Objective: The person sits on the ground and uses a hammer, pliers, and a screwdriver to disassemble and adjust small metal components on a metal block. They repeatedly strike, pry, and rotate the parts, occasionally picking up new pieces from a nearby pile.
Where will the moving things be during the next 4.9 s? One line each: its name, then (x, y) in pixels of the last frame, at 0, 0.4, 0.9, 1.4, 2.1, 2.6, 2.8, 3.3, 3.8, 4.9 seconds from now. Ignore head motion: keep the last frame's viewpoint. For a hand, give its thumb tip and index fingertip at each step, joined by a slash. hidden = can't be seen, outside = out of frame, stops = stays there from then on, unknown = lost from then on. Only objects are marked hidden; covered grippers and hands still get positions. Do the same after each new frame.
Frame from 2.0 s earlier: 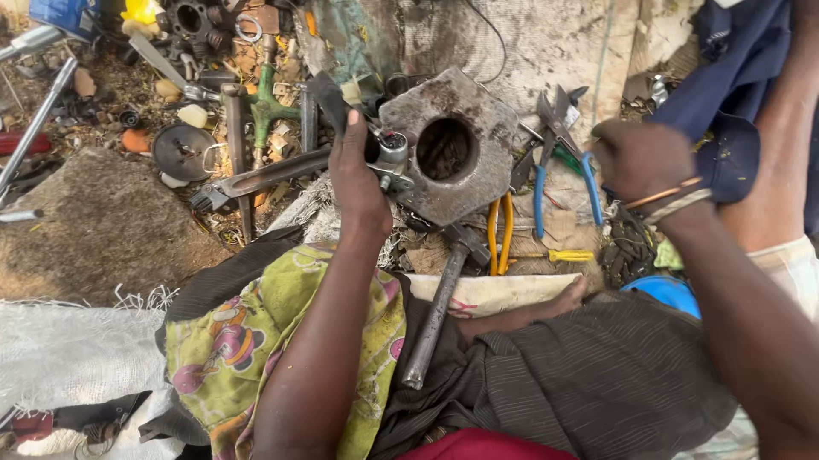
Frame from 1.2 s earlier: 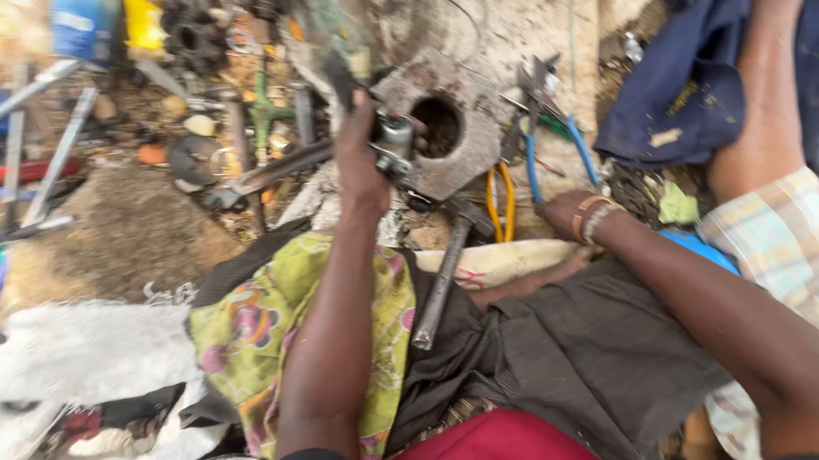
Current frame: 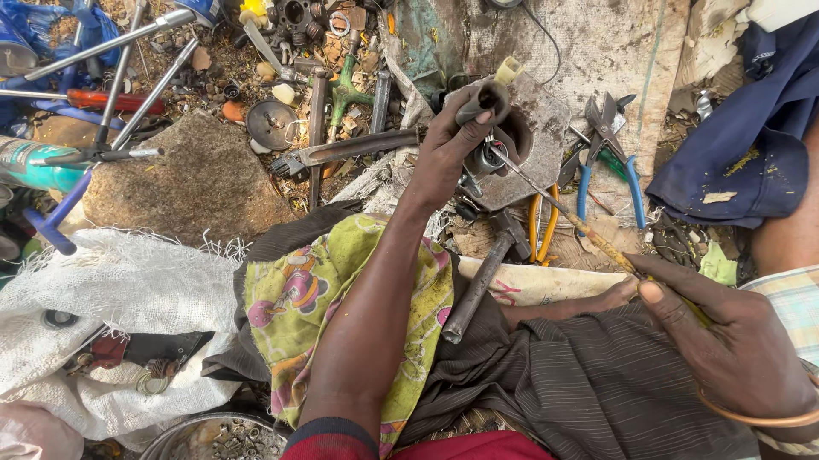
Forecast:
silver metal lock cylinder: (489, 157) (478, 141) (461, 122) (471, 131) (471, 122) (471, 120) (471, 117) (471, 113) (474, 111) (463, 99)
black sleeved wire with cream connector: (486, 98) (454, 70) (410, 61) (445, 67) (442, 50) (439, 52) (437, 49) (437, 45) (434, 42) (416, 35)
yellow-handled screwdriver: (612, 252) (574, 243) (536, 234) (583, 212) (564, 208) (559, 209) (556, 207) (558, 200) (513, 222) (520, 203)
left hand: (483, 113)/(494, 87) (457, 84)/(484, 102) (422, 71)/(462, 84) (448, 75)/(474, 96) (449, 67)/(477, 95) (449, 67)/(476, 85) (448, 64)/(478, 86) (447, 59)/(481, 87) (450, 61)/(477, 84) (429, 46)/(465, 65)
right hand: (643, 299)/(633, 265) (588, 279)/(593, 248) (550, 278)/(556, 251) (599, 258)/(600, 222) (570, 257)/(580, 223) (568, 243)/(570, 219) (568, 242)/(575, 214) (561, 238)/(575, 206) (538, 261)/(510, 238) (548, 238)/(530, 215)

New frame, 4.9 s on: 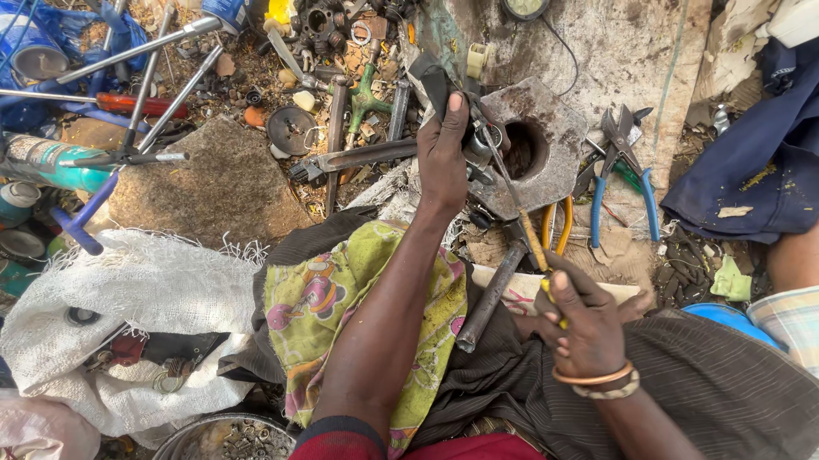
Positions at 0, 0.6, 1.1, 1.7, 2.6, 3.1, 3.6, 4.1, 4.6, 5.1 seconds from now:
silver metal lock cylinder: (482, 144) (480, 150) (492, 164) (494, 151) (476, 167) (488, 139) (476, 141) (494, 156) (512, 170) (514, 171)
black sleeved wire with cream connector: (439, 84) (450, 78) (473, 91) (468, 82) (451, 84) (473, 74) (475, 83) (541, 146) (584, 159) (536, 123)
yellow-handled screwdriver: (536, 250) (587, 216) (650, 186) (609, 205) (579, 229) (561, 218) (559, 255) (597, 100) (695, 129) (671, 193)
left hand: (452, 96)/(485, 112) (461, 103)/(482, 127) (483, 107)/(507, 141) (479, 99)/(505, 126) (456, 98)/(508, 130) (462, 101)/(483, 80) (466, 108)/(486, 105) (537, 162)/(545, 133) (525, 144)/(543, 137) (523, 132)/(518, 103)
right hand: (563, 281)/(545, 255) (623, 265)/(626, 227) (694, 228)/(679, 190) (639, 278)/(630, 225) (596, 266)/(616, 234) (569, 270)/(580, 240) (560, 298)/(579, 283) (555, 158)/(579, 126) (600, 167)/(605, 148) (646, 207)/(655, 220)

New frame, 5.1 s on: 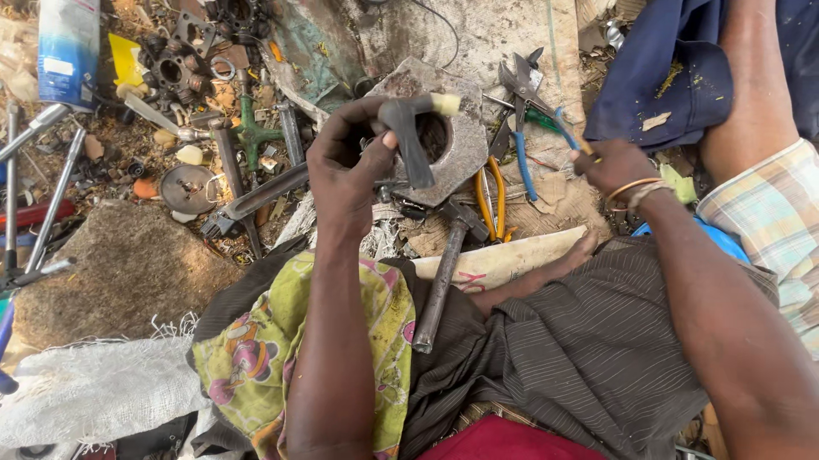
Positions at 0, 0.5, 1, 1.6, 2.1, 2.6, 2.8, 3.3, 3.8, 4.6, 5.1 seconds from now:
silver metal lock cylinder: (402, 179) (400, 182) (398, 186) (403, 182) (396, 188) (398, 186) (391, 173) (398, 171) (404, 169) (497, 262) (390, 271)
black sleeved wire with cream connector: (404, 125) (400, 121) (345, 134) (358, 120) (368, 130) (374, 128) (357, 126) (380, 128) (378, 113) (506, 220) (357, 207)
yellow-handled screwdriver: (578, 141) (523, 213) stops
blue-handled metal snips: (532, 109) (530, 104) (639, 74) (512, 164) (490, 173) (485, 183) (503, 163) (489, 176) (539, 132) (531, 182) (534, 158)
left hand: (392, 140)/(381, 110) (401, 146)/(398, 80) (348, 126)/(399, 111) (368, 114)/(393, 107) (375, 122)/(391, 88) (380, 126)/(397, 107) (370, 116)/(384, 109) (390, 120)/(389, 116) (375, 117)/(390, 115) (525, 220)/(514, 200) (354, 189)/(371, 183)
right hand: (570, 155)/(585, 162) (546, 138)/(574, 120) (621, 157)/(591, 74) (524, 217)/(519, 135) (535, 216)/(512, 145) (522, 218)/(497, 153) (532, 202)/(515, 135) (529, 205)/(506, 145) (523, 187)/(536, 134) (548, 249)/(560, 195) (561, 280)/(571, 271)

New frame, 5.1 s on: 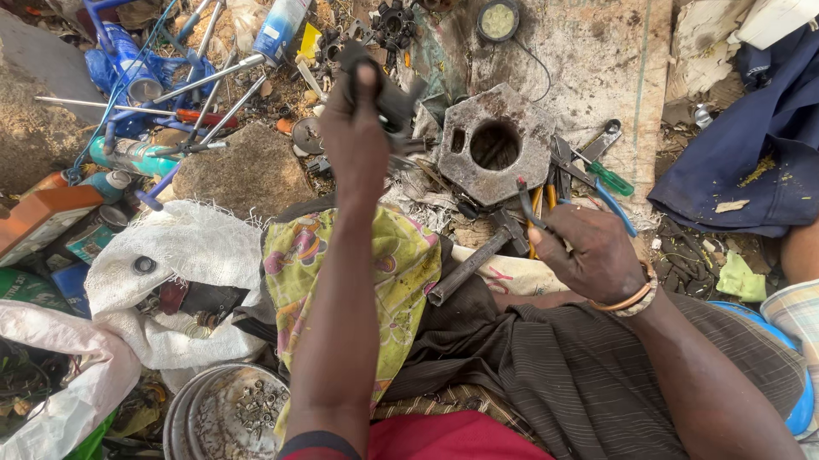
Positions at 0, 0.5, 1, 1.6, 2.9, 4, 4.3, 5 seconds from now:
silver metal lock cylinder: (390, 156) (402, 191) (404, 182) (393, 211) (522, 199) (513, 208) (519, 204) (574, 149)
black sleeved wire with cream connector: (381, 92) (389, 145) (390, 144) (388, 162) hidden hidden hidden hidden
left hand: (381, 70)/(398, 83) (376, 133)/(400, 136) (372, 133)/(395, 144) (366, 158)/(381, 154) (138, 298)/(116, 283) (99, 283)/(47, 255) (408, 202)/(396, 138) (561, 170)/(583, 117)
right hand: (531, 228)/(544, 228) (587, 142)/(583, 134) unknown

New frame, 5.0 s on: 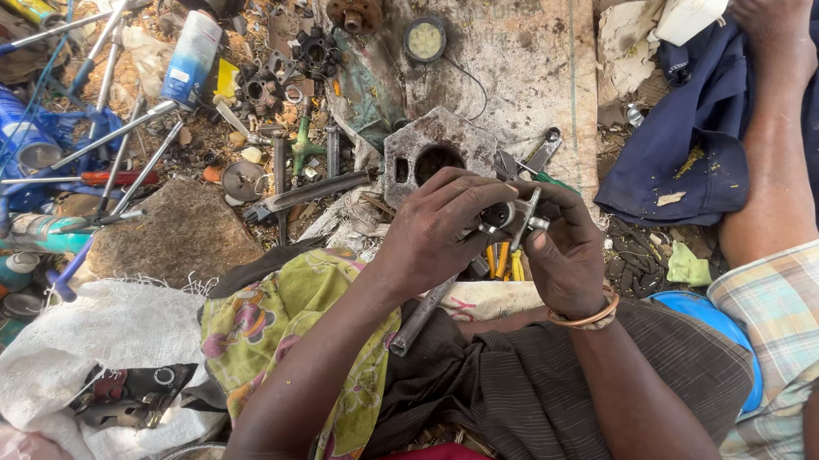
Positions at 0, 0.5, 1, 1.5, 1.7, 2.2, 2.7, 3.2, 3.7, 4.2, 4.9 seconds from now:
silver metal lock cylinder: (507, 220) (474, 186) (456, 192) (458, 193) (460, 192) (485, 182) (530, 215) (540, 194) (519, 185) (487, 170) (487, 172)
left hand: (497, 241)/(509, 192) (465, 188)/(462, 169) (439, 157)/(451, 149) (442, 162)/(453, 154) (444, 167)/(452, 157) (464, 175)/(457, 167) (400, 161)/(328, 82) (308, 60)/(291, 7) (498, 211)/(497, 167) (470, 178)/(482, 137) (482, 180)/(487, 150)
right hand: (538, 238)/(535, 187) (470, 210)/(483, 168) (461, 203)/(464, 170) (472, 200)/(466, 171) (470, 200)/(467, 170) (474, 191)/(484, 162) (514, 230)/(525, 200) (535, 216)/(547, 176) (502, 214)/(529, 169) (477, 187)/(505, 144) (469, 197)/(504, 146)

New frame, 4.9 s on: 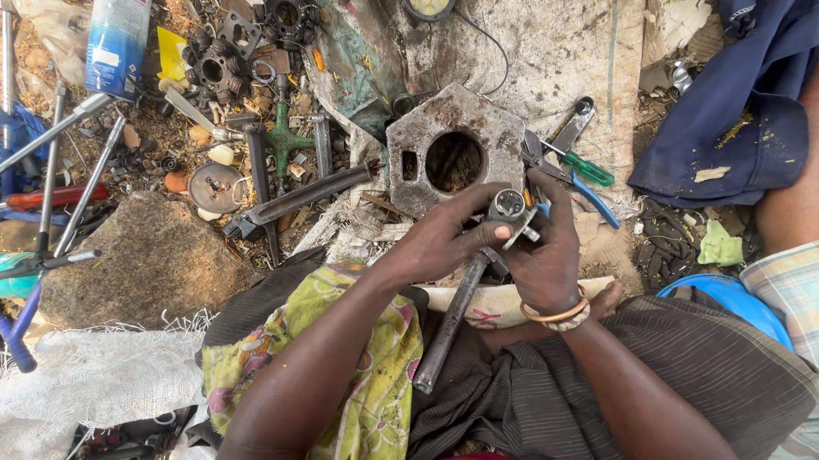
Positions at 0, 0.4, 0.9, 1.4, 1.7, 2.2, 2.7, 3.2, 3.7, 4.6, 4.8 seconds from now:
silver metal lock cylinder: (511, 212) (407, 188) (416, 218) (405, 178) (408, 176) (409, 167) (410, 161) (407, 157) (352, 92) (369, 87) (370, 81)
steel-handled hammer: (454, 314) (454, 318) (491, 315) (500, 311) (499, 335) (460, 249) (459, 231) (517, 311) (487, 317) stops
left hand: (508, 232)/(510, 184) (413, 194)/(389, 181) (402, 246)/(397, 214) (391, 206)/(378, 182) (384, 191)/(373, 175) (385, 193)/(382, 182) (385, 195)/(383, 179) (377, 181)/(382, 158) (362, 130)/(353, 108) (371, 122)/(358, 94) (376, 117)/(359, 86)
right hand: (487, 238)/(530, 176) (460, 296)/(480, 275) (482, 309)/(487, 285) (489, 295)/(485, 304) (481, 327)/(497, 290) (448, 259)/(475, 205) (446, 231)/(468, 188) (502, 300)/(511, 266) (458, 200)/(457, 191) (452, 170)/(457, 172) (443, 168)/(453, 162)

